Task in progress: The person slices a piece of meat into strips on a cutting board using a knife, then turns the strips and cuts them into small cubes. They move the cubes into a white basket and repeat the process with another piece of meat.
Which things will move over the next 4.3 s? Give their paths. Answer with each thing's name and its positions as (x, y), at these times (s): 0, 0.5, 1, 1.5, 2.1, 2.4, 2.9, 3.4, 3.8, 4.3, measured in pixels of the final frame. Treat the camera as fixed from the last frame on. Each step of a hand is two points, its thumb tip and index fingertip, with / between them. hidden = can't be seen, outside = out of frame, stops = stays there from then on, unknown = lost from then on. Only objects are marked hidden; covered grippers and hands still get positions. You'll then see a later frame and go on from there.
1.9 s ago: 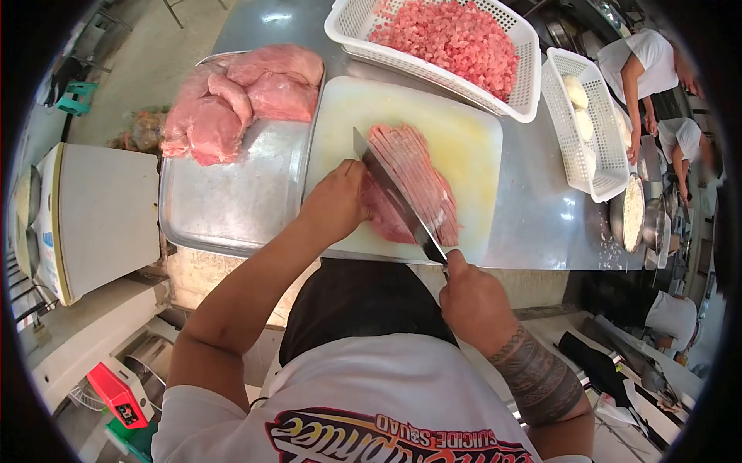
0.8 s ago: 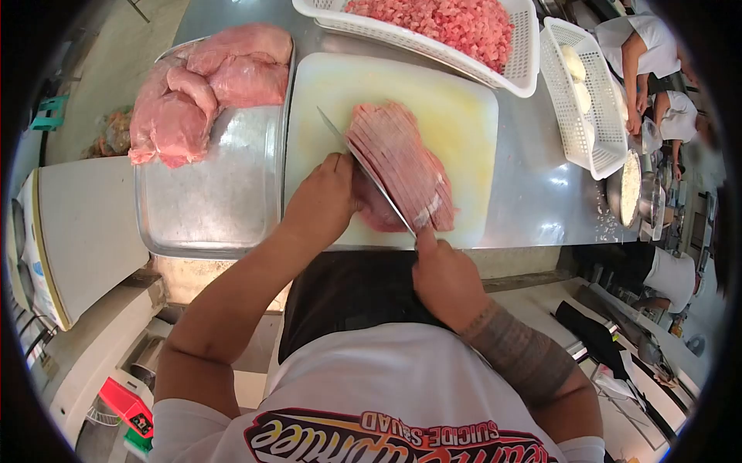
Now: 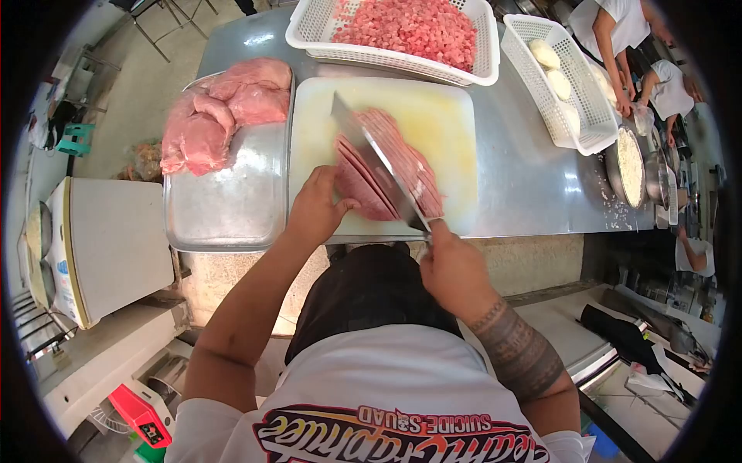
steel cleaver: (378, 160) (380, 200) (334, 157) (352, 177) (355, 179) (337, 157) (381, 221) (333, 164) (348, 129) (479, 170)
left hand: (355, 201)/(337, 170) (352, 197)/(340, 171) (350, 198)/(340, 174) (356, 200)/(339, 181) (356, 197)/(343, 179) (353, 198)/(342, 183) (353, 203)/(346, 190) (348, 205)/(344, 199) (349, 213)/(344, 195) (354, 209)/(370, 171)
right hand: (431, 252)/(435, 238) (435, 282)/(439, 265) (388, 222)/(387, 214) (407, 245)/(406, 234) (411, 260)/(411, 241) (387, 232)/(389, 219) (434, 295)/(437, 282) (387, 237)/(385, 226) (402, 225)/(408, 204) (466, 247)/(480, 237)

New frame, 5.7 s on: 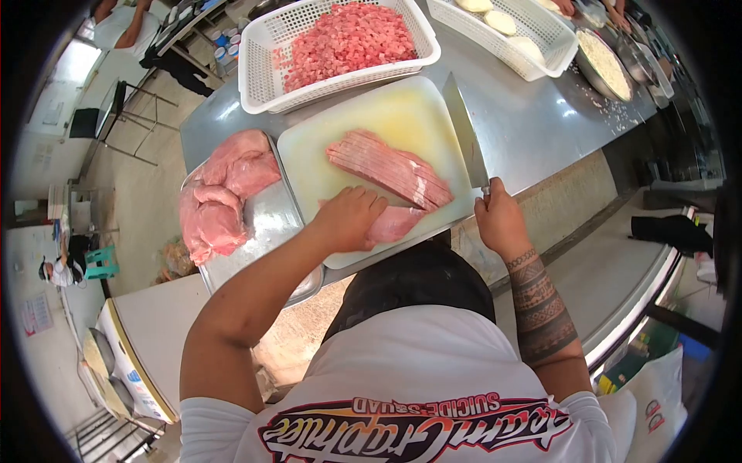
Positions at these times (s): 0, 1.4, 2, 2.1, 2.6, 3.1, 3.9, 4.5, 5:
steel cleaver: (465, 132) (459, 131) (445, 125) (438, 123) (409, 166) (421, 144) (402, 127) (426, 114) (448, 118)
sliced slab of pink meat: (390, 169) (408, 157) (405, 171) stops
oblong portion of sliced meat: (378, 222) (321, 155) stops
small bunch of thin meat pieces: hidden hidden (403, 136) (403, 136) (403, 136) (403, 136) (404, 139) (436, 136) (441, 137)
left hand: (368, 243)/(381, 201) (395, 177)/(407, 139) (406, 211)/(398, 175) (409, 208)/(393, 175) (382, 165)/(372, 164) (383, 162)/(363, 164) (382, 167)/(354, 175) (382, 168)/(353, 176) (423, 143)/(418, 130)
right hand: (480, 200)/(490, 192) (503, 186)/(507, 179) (513, 162)/(504, 147) (510, 162)/(499, 147) (481, 197)/(472, 184) (495, 185)/(485, 167) (476, 153)/(470, 144) (498, 158)/(493, 144) (501, 166)/(503, 155)

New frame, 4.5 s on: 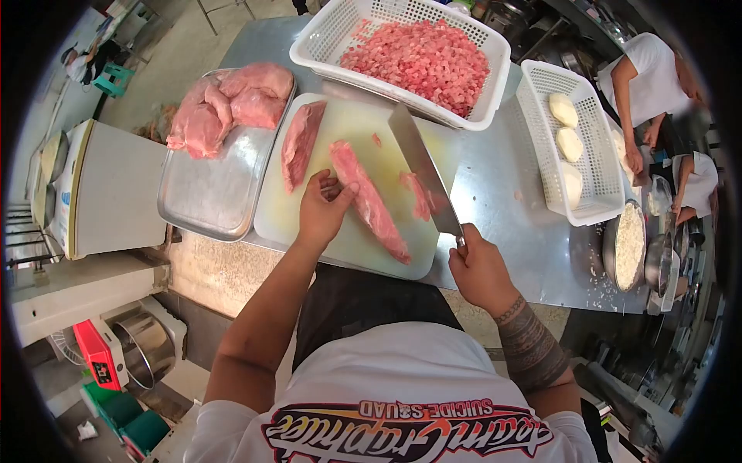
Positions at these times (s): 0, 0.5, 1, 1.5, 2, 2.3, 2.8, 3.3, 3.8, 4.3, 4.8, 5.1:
steel cleaver: (424, 170) (444, 187) (448, 200) (438, 211) (426, 190) (421, 179) (455, 202) (457, 217) (456, 231) (454, 227) (455, 234) (453, 234)
small bunch of thin meat pieces: (417, 194) (424, 198) (422, 201) (419, 197) (418, 196) (419, 201) (421, 206) (422, 213) (422, 213) (426, 220) (426, 210) (421, 179)
left hand: (354, 186)/(329, 173) (403, 192)/(408, 177) (410, 170)/(408, 164) (411, 168)/(409, 167) (412, 168)/(409, 167) (411, 177)/(405, 171) (407, 174)/(420, 162) (364, 156)/(388, 139) (380, 182)/(393, 176) (409, 212)/(416, 216) (418, 200)/(421, 200) (408, 184)/(415, 169)
right hand: (454, 254)/(460, 239) (454, 261)/(465, 254) (446, 272)/(456, 269) (433, 292)/(444, 290) (418, 266)/(428, 265) (412, 257)/(425, 250) (437, 285)/(448, 280) (432, 298)/(443, 294) (426, 302)/(438, 301) (425, 300)/(437, 297) (418, 302)/(430, 301) (416, 299)/(430, 299)

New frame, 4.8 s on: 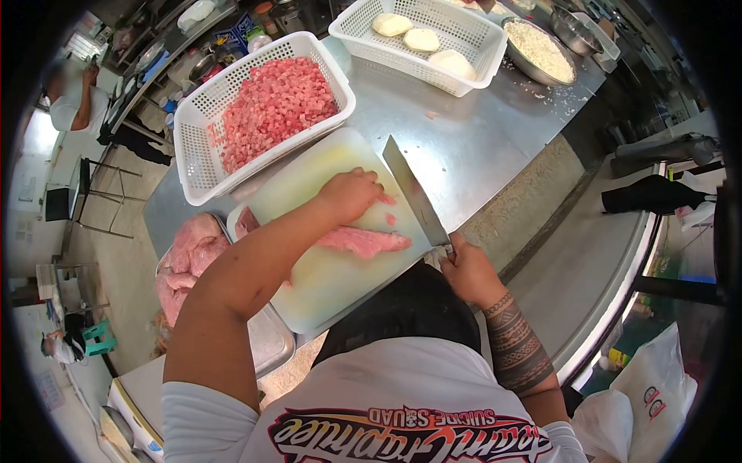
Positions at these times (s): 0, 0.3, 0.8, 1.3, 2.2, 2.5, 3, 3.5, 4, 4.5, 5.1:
steel cleaver: (415, 191) (414, 192) (399, 177) (399, 171) (394, 167) (394, 166) (398, 169) (396, 173) (376, 178) (369, 176) (386, 194)
small bunch of thin meat pieces: (381, 198) (355, 183) (360, 190) (364, 185) (359, 191) (359, 191) (359, 191) (364, 182) stops
left hand: (370, 198)/(372, 195) (351, 196)/(344, 182) (351, 202)/(349, 202) (361, 200)/(353, 185) (399, 217)/(395, 212) (396, 210)/(392, 201) (389, 217)/(384, 208) (361, 179)/(358, 180) (362, 181)/(356, 179) (362, 187)/(352, 184) (353, 193)/(349, 190)
right hand: (444, 259)/(451, 250) (441, 259)/(450, 248) (445, 234)/(450, 223) (452, 217)/(454, 206) (450, 210)/(453, 199) (448, 213)/(452, 203) (443, 223)/(450, 213) (439, 226)/(450, 219) (422, 228)/(428, 220) (421, 218)/(428, 211) (439, 232)/(446, 223)

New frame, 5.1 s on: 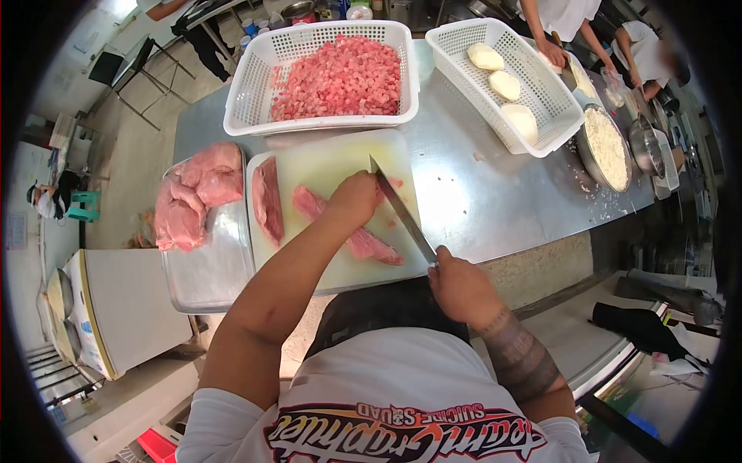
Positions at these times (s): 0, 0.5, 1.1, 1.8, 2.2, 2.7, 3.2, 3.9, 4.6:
steel cleaver: (402, 210) (388, 195) (387, 192) (376, 184) (370, 183) (374, 193) (395, 175) (420, 193) (409, 95)
small bunch of thin meat pieces: (388, 188) (392, 191) (394, 194) (393, 192) (393, 192) (392, 190) (383, 198) (392, 186) (368, 76)
left hand: (374, 193)/(372, 189) (370, 193)/(371, 195) (371, 200)/(364, 198) (367, 201)/(363, 203) (369, 207)/(362, 207) (359, 202)/(355, 204) (353, 203)/(352, 178) (407, 226)/(386, 179) (384, 93)/(346, 68)
right hand: (431, 267)/(442, 262) (422, 251)/(430, 247) (420, 247)/(430, 242) (408, 239)/(418, 235) (401, 238)/(412, 233) (401, 244)/(412, 236) (435, 237)/(440, 228) (456, 230)/(456, 233) (455, 148)/(462, 153)

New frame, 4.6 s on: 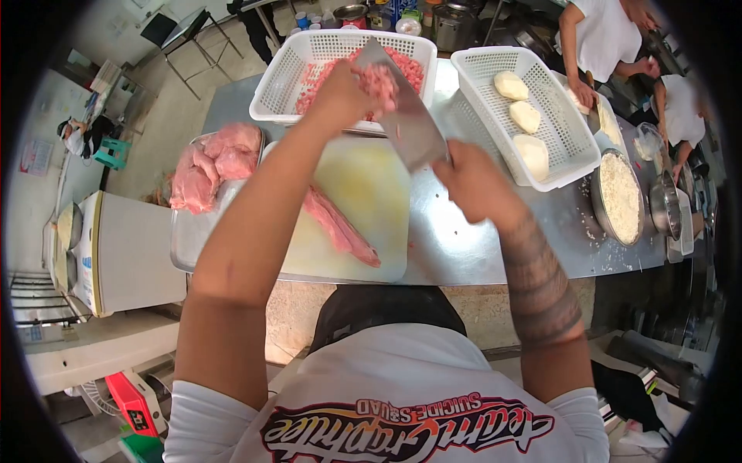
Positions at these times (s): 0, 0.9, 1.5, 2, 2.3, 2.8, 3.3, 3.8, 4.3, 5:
steel cleaver: (401, 106) (419, 127) (359, 98) (418, 205) (369, 209) (340, 215) (337, 215) (340, 215) (342, 214) (332, 199)
left hand: (386, 103)/(359, 76) (375, 66)/(373, 55) (398, 142)/(435, 114) (287, 189)/(276, 160) (304, 222)/(304, 219) (326, 213)/(323, 217) (324, 218)/(311, 206) (321, 222)/(303, 194) (316, 208)/(308, 177) (313, 206)/(304, 180)
right hand: (436, 162)/(446, 168) (432, 194)/(435, 198) (418, 154)/(426, 151) (442, 272)/(450, 260) (400, 259)/(405, 245) (372, 264)/(377, 255) (374, 270)/(373, 253) (385, 282)/(376, 252) (384, 277)/(380, 251) (376, 274)/(377, 258)

